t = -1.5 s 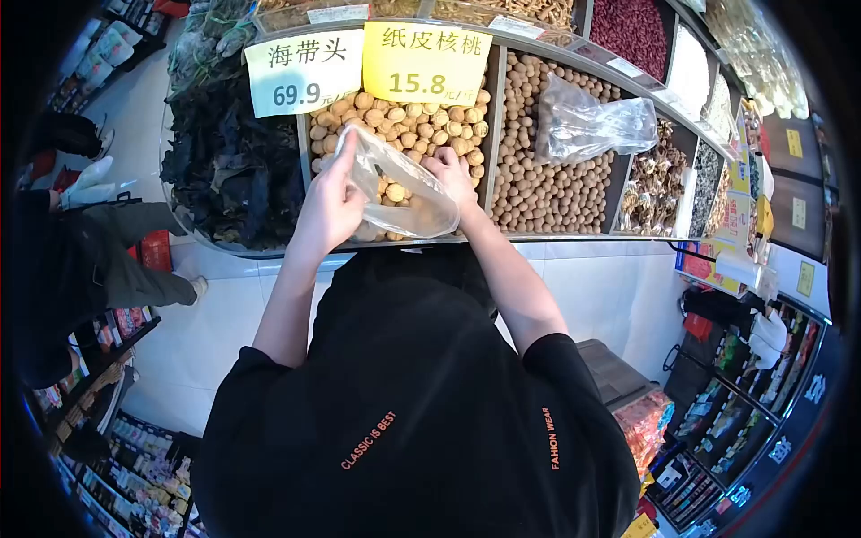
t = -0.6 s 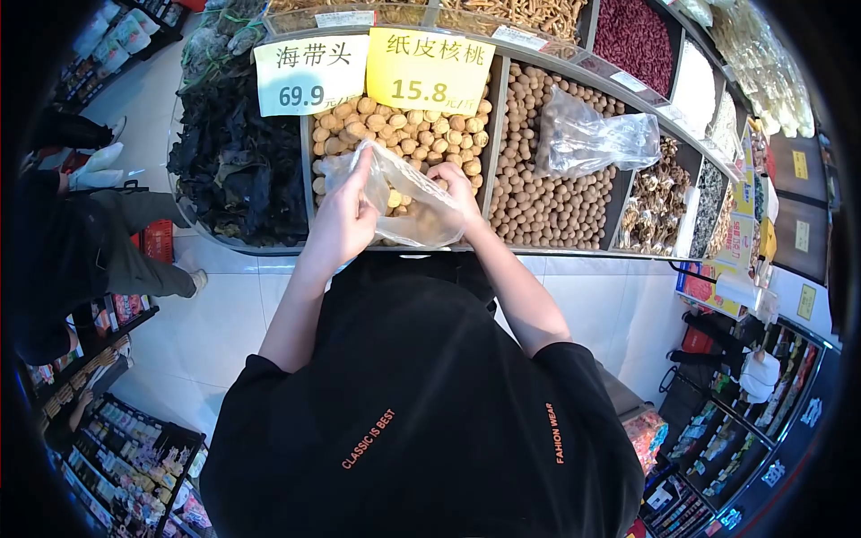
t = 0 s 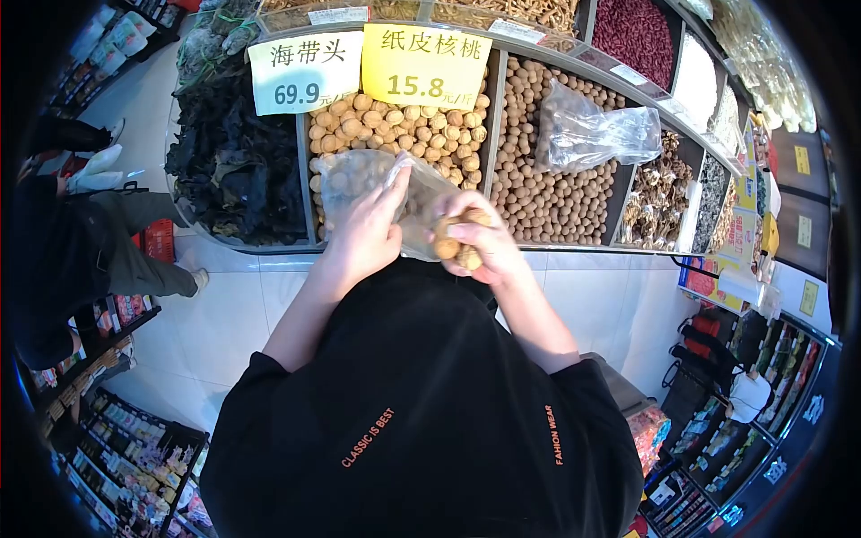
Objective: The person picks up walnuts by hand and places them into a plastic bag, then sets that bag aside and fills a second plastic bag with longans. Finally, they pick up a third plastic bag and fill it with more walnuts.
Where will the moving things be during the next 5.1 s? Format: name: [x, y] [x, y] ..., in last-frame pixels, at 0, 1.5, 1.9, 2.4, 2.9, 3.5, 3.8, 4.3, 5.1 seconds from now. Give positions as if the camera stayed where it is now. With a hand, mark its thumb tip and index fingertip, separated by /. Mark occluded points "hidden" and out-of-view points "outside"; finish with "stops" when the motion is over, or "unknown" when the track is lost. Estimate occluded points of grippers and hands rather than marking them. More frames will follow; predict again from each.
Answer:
clear plastic bag of walnuts: [383, 199] [370, 195] [358, 195] [364, 196] [375, 193] [395, 186] [401, 188] [377, 192] [378, 190]
handful of walnuts: hidden hidden hidden hidden hidden [455, 198] [493, 196] hidden hidden
left hand: [385, 223]/[405, 159] [326, 202]/[321, 141] [319, 198]/[306, 141] [326, 196]/[313, 139] [338, 196]/[328, 139] [363, 196]/[362, 139] [384, 205]/[390, 144] [406, 226]/[423, 167] [404, 217]/[427, 155]
right hand: [453, 226]/[456, 210] [460, 218]/[452, 205] [416, 223]/[419, 175] [425, 223]/[420, 194] [430, 220]/[420, 193] [442, 188]/[446, 171] [476, 185]/[484, 160] [373, 185]/[370, 174] [382, 200]/[370, 184]

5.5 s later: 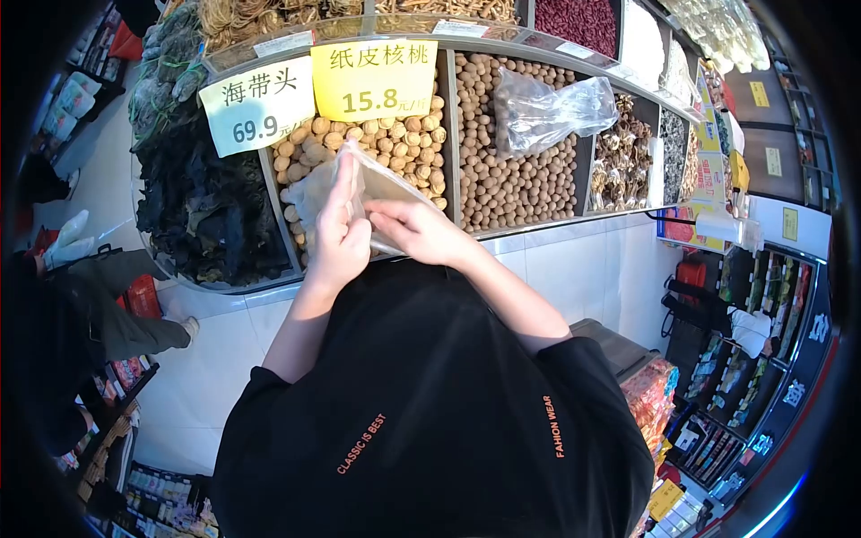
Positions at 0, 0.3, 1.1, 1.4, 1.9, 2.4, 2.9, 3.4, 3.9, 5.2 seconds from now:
clear plastic bag of walnuts: [361, 196] [370, 185] [370, 150] [376, 147] [387, 154] stops
clear plastic bag for longans: [552, 112] [552, 112] [552, 112] [552, 112] [552, 112] [552, 112] [552, 112] [547, 116] [557, 120] [612, 207]
left hand: [358, 217]/[347, 147] [351, 207]/[318, 126] [395, 145]/[355, 90] [427, 152]/[384, 103] [504, 185]/[501, 158] [530, 164]/[524, 160] [481, 115]/[468, 113] [465, 129]/[462, 130] [543, 189]/[531, 183] [570, 161]/[583, 170]
right hand: [376, 223]/[367, 219] [437, 229]/[426, 224] [476, 200]/[475, 200] [492, 160]/[502, 157] [491, 152]/[498, 155] [537, 172]/[535, 165] [594, 156]/[589, 146] [610, 121]/[614, 112] [624, 120]/[622, 126] [716, 221]/[690, 215]

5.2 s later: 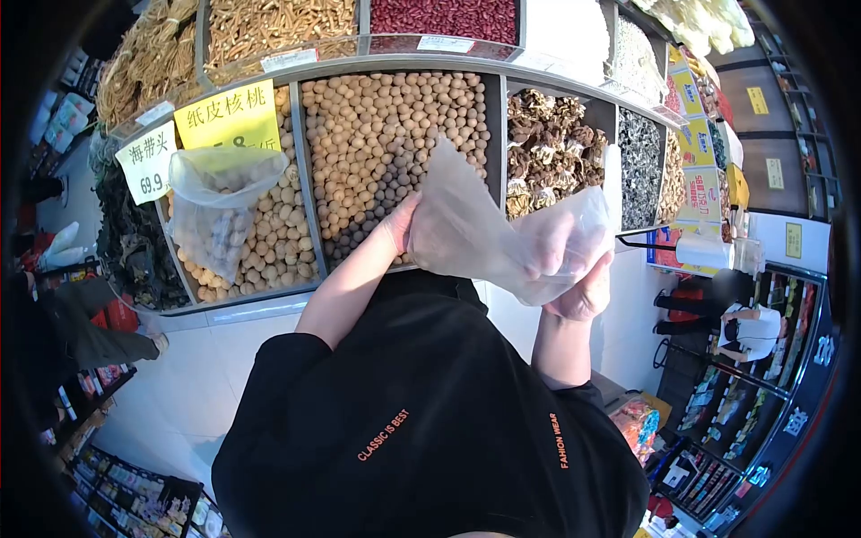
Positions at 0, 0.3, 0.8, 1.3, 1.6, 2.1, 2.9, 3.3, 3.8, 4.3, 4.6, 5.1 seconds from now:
clear plastic bag for longans: [491, 239] [468, 238] [438, 227] [403, 221] [399, 222] [400, 223] [419, 221] [417, 211] [391, 197] [374, 198] [371, 205] [366, 231]
handful of dried longans: hidden hidden hidden hidden hidden hidden hidden hidden [450, 177] [459, 127] [453, 121] [383, 135]
left hand: [422, 185]/[464, 194] [378, 190]/[430, 191] [332, 199]/[388, 190] [378, 214]/[395, 208] [388, 218]/[392, 205] [395, 222]/[394, 206] [413, 221]/[411, 192] [402, 205]/[410, 194] [353, 220]/[364, 208] [332, 240]/[342, 224] [329, 251]/[340, 233] [338, 267]/[353, 248]
right hand: [617, 259]/[556, 251] [581, 260]/[536, 256] [416, 227]/[412, 202] [400, 181]/[383, 180] [403, 180]/[378, 182] [392, 190]/[367, 190] [430, 180]/[401, 183] [445, 170]/[418, 165] [448, 144]/[419, 146] [474, 110]/[453, 104] [468, 104]/[444, 97] [387, 107]/[365, 113]

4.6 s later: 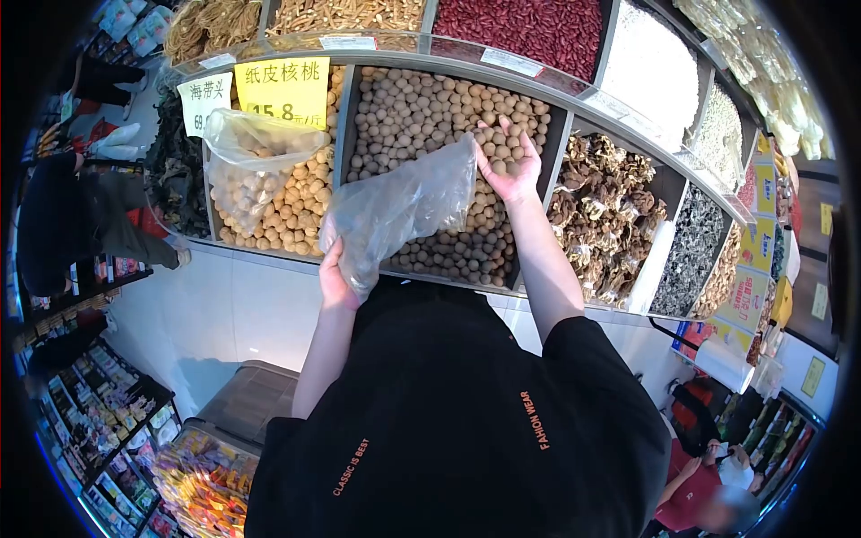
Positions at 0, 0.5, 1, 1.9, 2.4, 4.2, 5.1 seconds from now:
clear plastic bag for longans: [400, 206] [382, 229] [384, 230] [404, 214] [391, 225] [385, 230] [389, 223]
handful of dried longans: [502, 147] [425, 141] [408, 137] hidden hidden hidden hidden
left hand: [337, 240]/[354, 225] [341, 257]/[364, 243] [341, 258]/[366, 240] [351, 245]/[366, 218] [346, 260]/[364, 235] [340, 258]/[358, 218] [357, 232]/[372, 222]
right hand: [523, 133]/[499, 118] [436, 114]/[413, 114] [408, 120]/[396, 119] [497, 144]/[499, 140] [452, 149]/[452, 139] [400, 236]/[407, 225] [398, 221]/[398, 210]

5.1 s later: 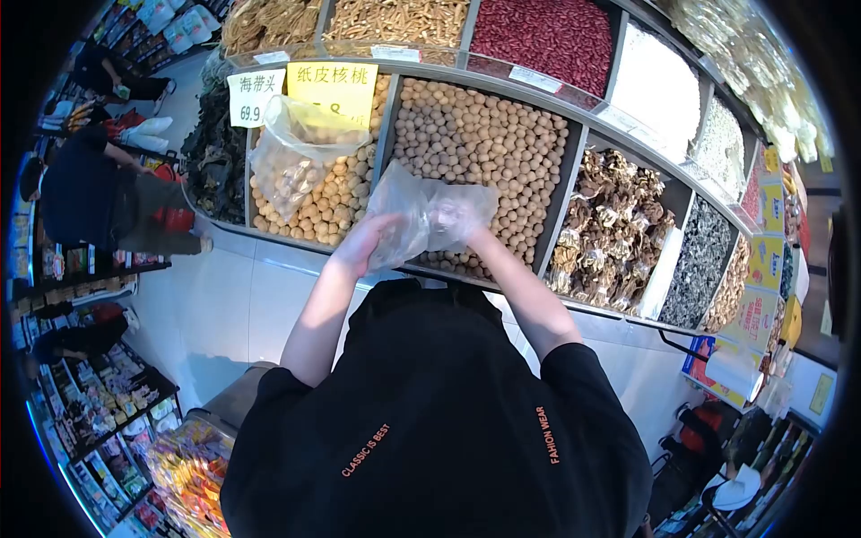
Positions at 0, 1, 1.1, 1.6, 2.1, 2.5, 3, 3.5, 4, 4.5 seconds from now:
clear plastic bag for longans: [424, 215] [430, 218] [432, 215] [425, 205] [420, 193] [420, 194] [426, 193] [417, 215] [410, 213] [424, 214]
left hand: [398, 215]/[411, 209] [408, 219]/[418, 203] [410, 218]/[412, 194] [390, 191]/[393, 169] [377, 186]/[380, 162] [377, 190]/[378, 162] [397, 210]/[392, 168] [396, 253]/[406, 210] [397, 260]/[416, 230] [419, 255]/[426, 229]
right hand: [430, 217]/[429, 208] [432, 196]/[413, 196] [434, 200]/[416, 198] [426, 202]/[419, 194] [452, 201]/[454, 182] [490, 188]/[494, 175] [495, 195]/[509, 183] [463, 180]/[440, 177] [406, 209]/[396, 201] [448, 185]/[406, 186]

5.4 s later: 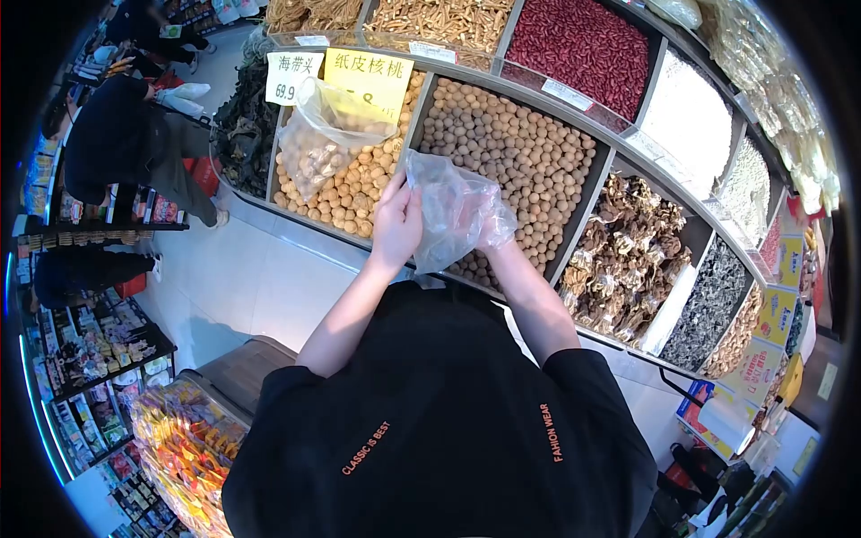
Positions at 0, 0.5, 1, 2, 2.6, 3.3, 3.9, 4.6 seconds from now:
clear plastic bag for longans: [453, 208] [450, 206] [432, 201] [418, 132] [408, 141] [472, 209] [455, 213] [445, 224]
left hand: [418, 188]/[421, 180] [418, 190]/[425, 186] [377, 167]/[394, 161] [336, 107]/[359, 92] [325, 133]/[362, 113] [389, 179]/[398, 172] [378, 174]/[408, 164] [358, 201]/[381, 193]
right hand: [492, 186]/[440, 174] [482, 185]/[437, 173] [453, 204]/[447, 183] [543, 167]/[548, 180] [490, 187]/[504, 179] [536, 211]/[531, 196] [583, 224]/[548, 209] [571, 191]/[552, 203]

